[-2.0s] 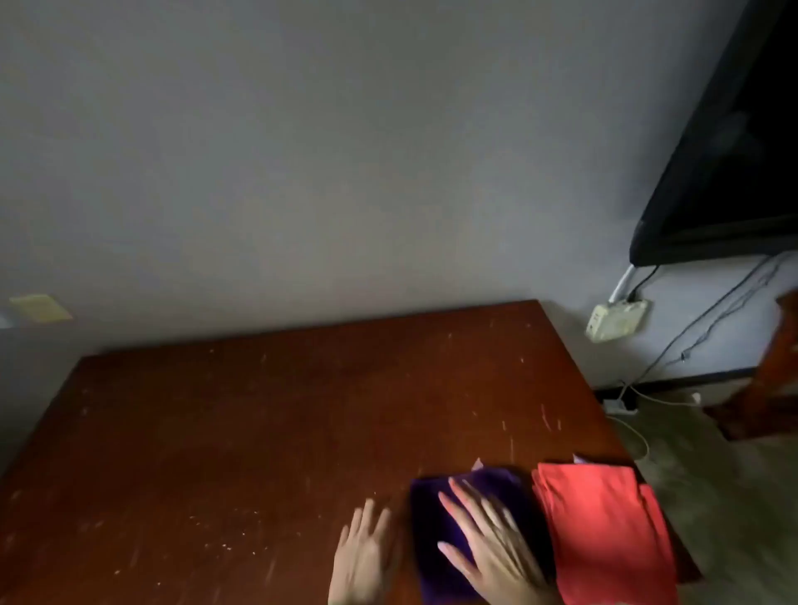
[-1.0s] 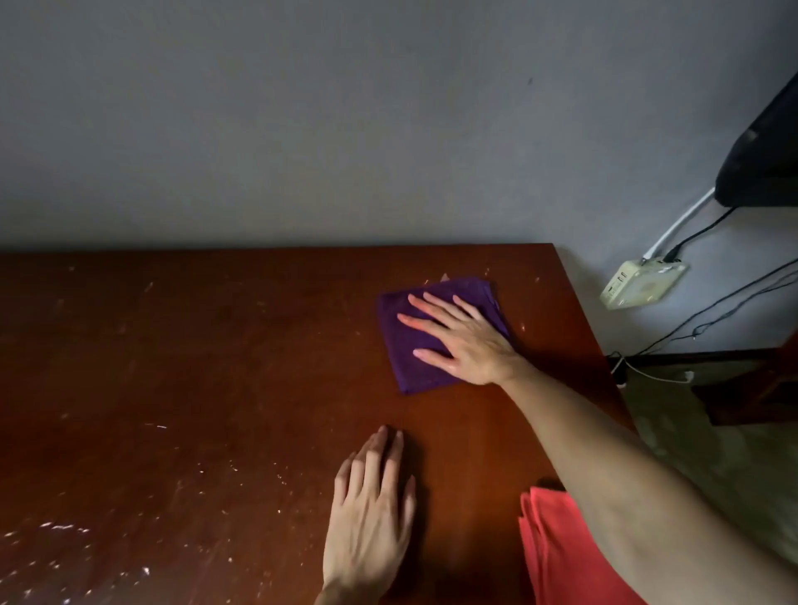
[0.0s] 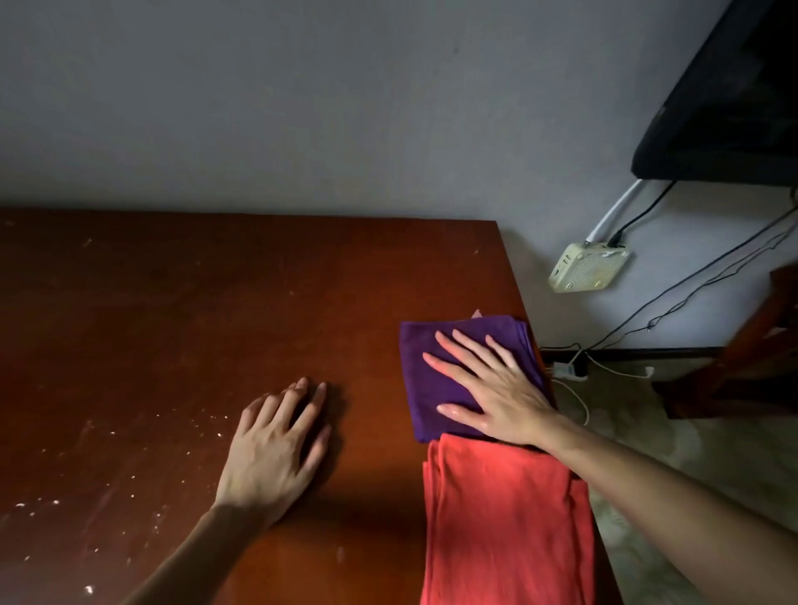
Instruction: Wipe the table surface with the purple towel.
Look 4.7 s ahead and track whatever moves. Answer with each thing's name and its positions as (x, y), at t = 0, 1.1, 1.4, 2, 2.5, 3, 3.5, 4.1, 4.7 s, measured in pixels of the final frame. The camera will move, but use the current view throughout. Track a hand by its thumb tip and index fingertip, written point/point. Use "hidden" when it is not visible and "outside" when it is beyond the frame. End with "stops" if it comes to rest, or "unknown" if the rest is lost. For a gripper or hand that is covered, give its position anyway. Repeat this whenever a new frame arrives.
purple towel: (470, 377) (400, 306) (305, 461) (206, 512) (264, 292) (286, 249) (102, 519) (118, 391) (182, 235)
left hand: (322, 431)/(317, 388) (319, 417)/(317, 392) (204, 449)/(210, 434) (21, 553)/(65, 494) (22, 548)/(70, 486) (27, 547)/(70, 485) outside outside outside
right hand: (441, 404)/(430, 354) (352, 316)/(368, 278) (243, 483)/(270, 413) (171, 562)/(159, 492) (228, 310)/(239, 274) (240, 251)/(267, 225) (21, 560)/(60, 473) (82, 422)/(82, 367) (138, 246)/(158, 217)

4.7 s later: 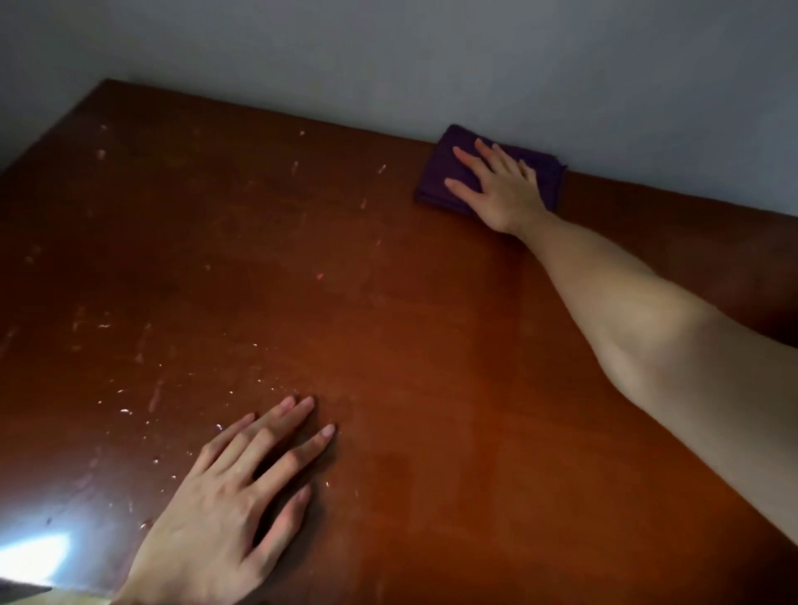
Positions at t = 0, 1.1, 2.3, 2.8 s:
purple towel: (490, 177) (266, 512) (362, 173) (160, 381)
left hand: (305, 489)/(331, 425) (100, 471)/(140, 413) (100, 458)/(149, 407) (20, 445)/(40, 405)
right hand: (449, 182)/(458, 151) (209, 562)/(203, 465) (310, 171)/(343, 142) (77, 411)/(126, 329)

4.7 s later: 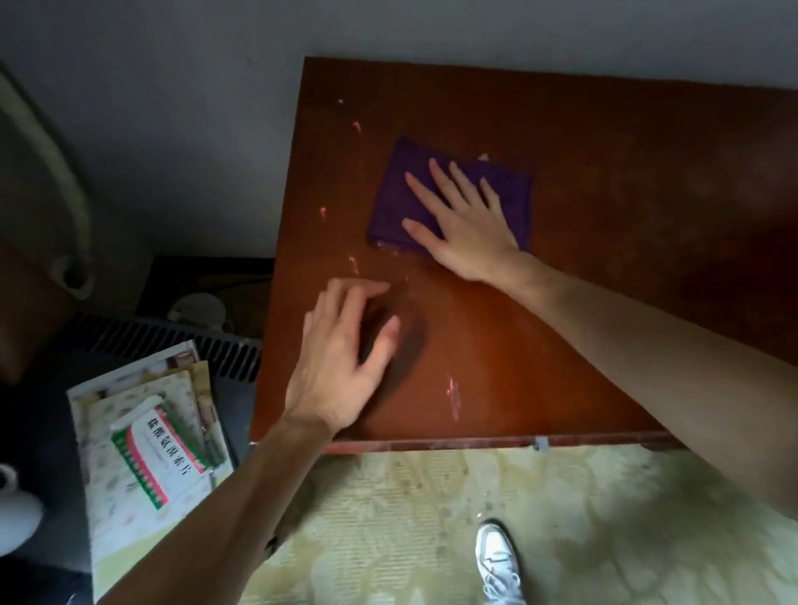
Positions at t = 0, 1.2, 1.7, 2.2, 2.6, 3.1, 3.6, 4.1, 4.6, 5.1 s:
purple towel: (453, 206) (359, 88) (370, 160) (358, 372) (369, 381) (365, 235) (356, 355) (374, 259) (392, 98) (440, 162)
left hand: (396, 320)/(392, 295) (328, 285)/(319, 256) (325, 269)/(304, 248) (317, 296)/(301, 270) (336, 323)/(323, 295) (307, 239)/(328, 192) (280, 372)/(288, 357) (273, 288)/(280, 275) (360, 261)/(367, 238) (357, 260)/(366, 243)
right hand: (410, 216)/(414, 171) (327, 105)/(321, 74) (329, 179)/(335, 137) (351, 345)/(347, 303) (379, 327)/(402, 300) (402, 244)/(422, 221) (349, 381)/(361, 338) (328, 285)/(308, 232) (353, 102)/(347, 77) (395, 152)/(404, 117)

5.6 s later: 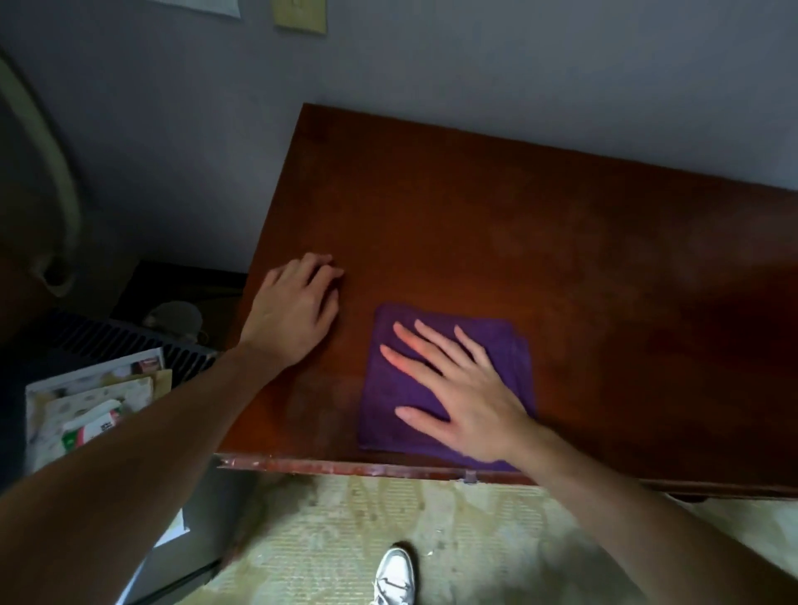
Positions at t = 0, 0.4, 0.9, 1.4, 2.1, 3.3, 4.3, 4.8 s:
purple towel: (446, 385) (484, 264) (498, 174) (536, 277) (582, 337) (632, 288) (662, 236) (651, 196)
left hand: (334, 294)/(334, 279) (391, 313)/(387, 287) (394, 308)/(396, 275) (400, 309)/(399, 275) (496, 298)/(488, 277) (522, 307)/(516, 282) (610, 315)/(599, 289) (613, 312)/(601, 286)
right hand: (400, 407)/(387, 348) (449, 277)/(436, 239) (468, 166)/(466, 143) (494, 261)/(503, 226) (545, 347)/(527, 300) (598, 275)/(600, 241) (635, 239)/(619, 209) (626, 184)/(627, 163)

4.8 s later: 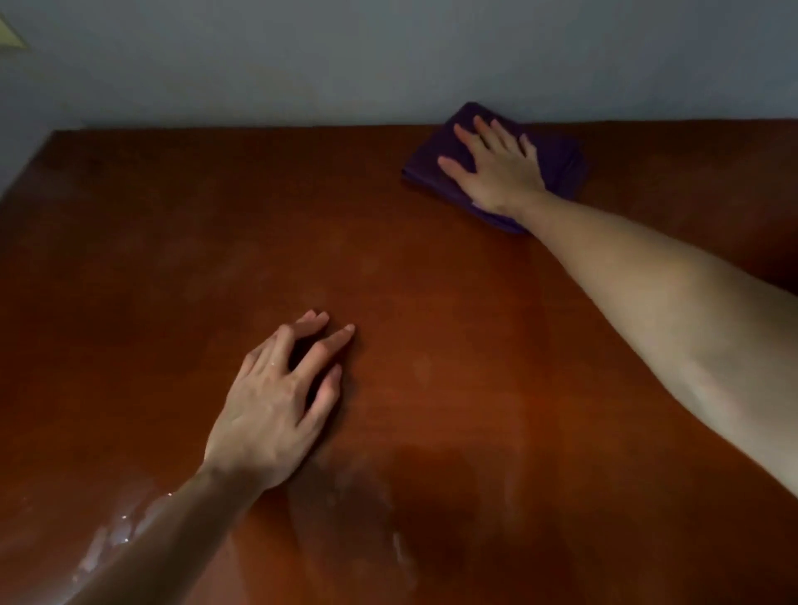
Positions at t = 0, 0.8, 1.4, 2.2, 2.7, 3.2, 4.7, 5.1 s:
purple towel: (495, 168) (627, 507) (634, 230) (671, 368) (664, 407) (719, 169) (727, 190) (670, 402)
left hand: (337, 369)/(348, 324) (489, 415)/(503, 367) (532, 366)/(521, 317) (559, 379)/(528, 313) (675, 353)/(620, 325) (661, 331)/(622, 282) (663, 328)/(628, 281) (657, 327)/(632, 307)
right hand: (442, 159)/(459, 127) (601, 591)/(575, 482) (614, 238)/(591, 199) (669, 369)/(686, 307) (699, 449)/(672, 377) (718, 166)/(699, 137) (720, 172)/(739, 137) (729, 449)/(706, 364)

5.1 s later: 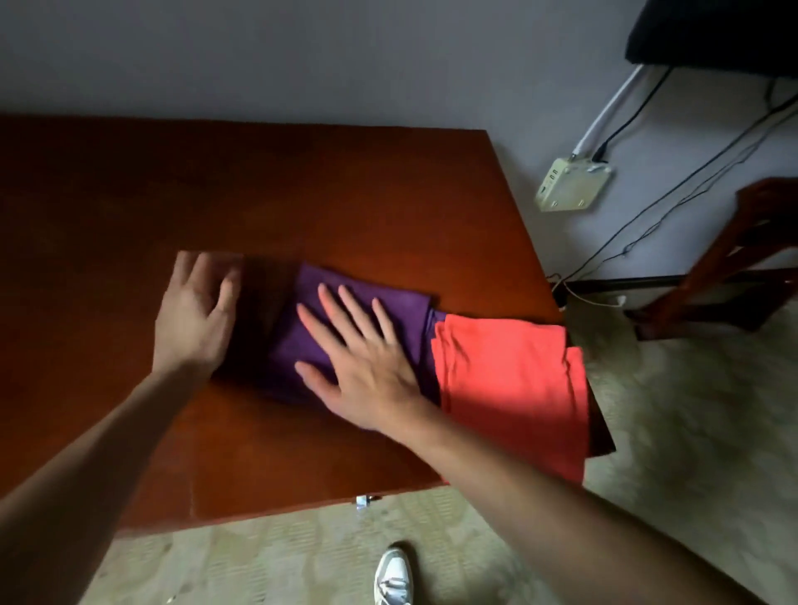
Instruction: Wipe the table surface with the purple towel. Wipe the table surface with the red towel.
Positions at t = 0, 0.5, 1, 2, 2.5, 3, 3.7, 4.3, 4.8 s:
purple towel: (353, 343) (338, 440) (347, 439) stops
red towel: (511, 389) (511, 389) (499, 399) (454, 152) (426, 199) (385, 316) (374, 147) (305, 250) (275, 278)
left hand: (237, 272)/(242, 261) (237, 463)/(247, 440) (370, 386)/(390, 371) (325, 293)/(331, 259) (325, 285)/(332, 256) (219, 315)/(240, 292) (207, 303)/(229, 271) (181, 289)/(197, 281) (54, 320)/(89, 288)
right hand: (305, 358)/(309, 302) (312, 465)/(301, 401) (462, 423)/(447, 365) (428, 149)/(414, 133) (381, 187)/(383, 158) (338, 335)/(326, 293) (335, 142)/(332, 120) (238, 249)/(260, 207) (226, 292)/(204, 253)

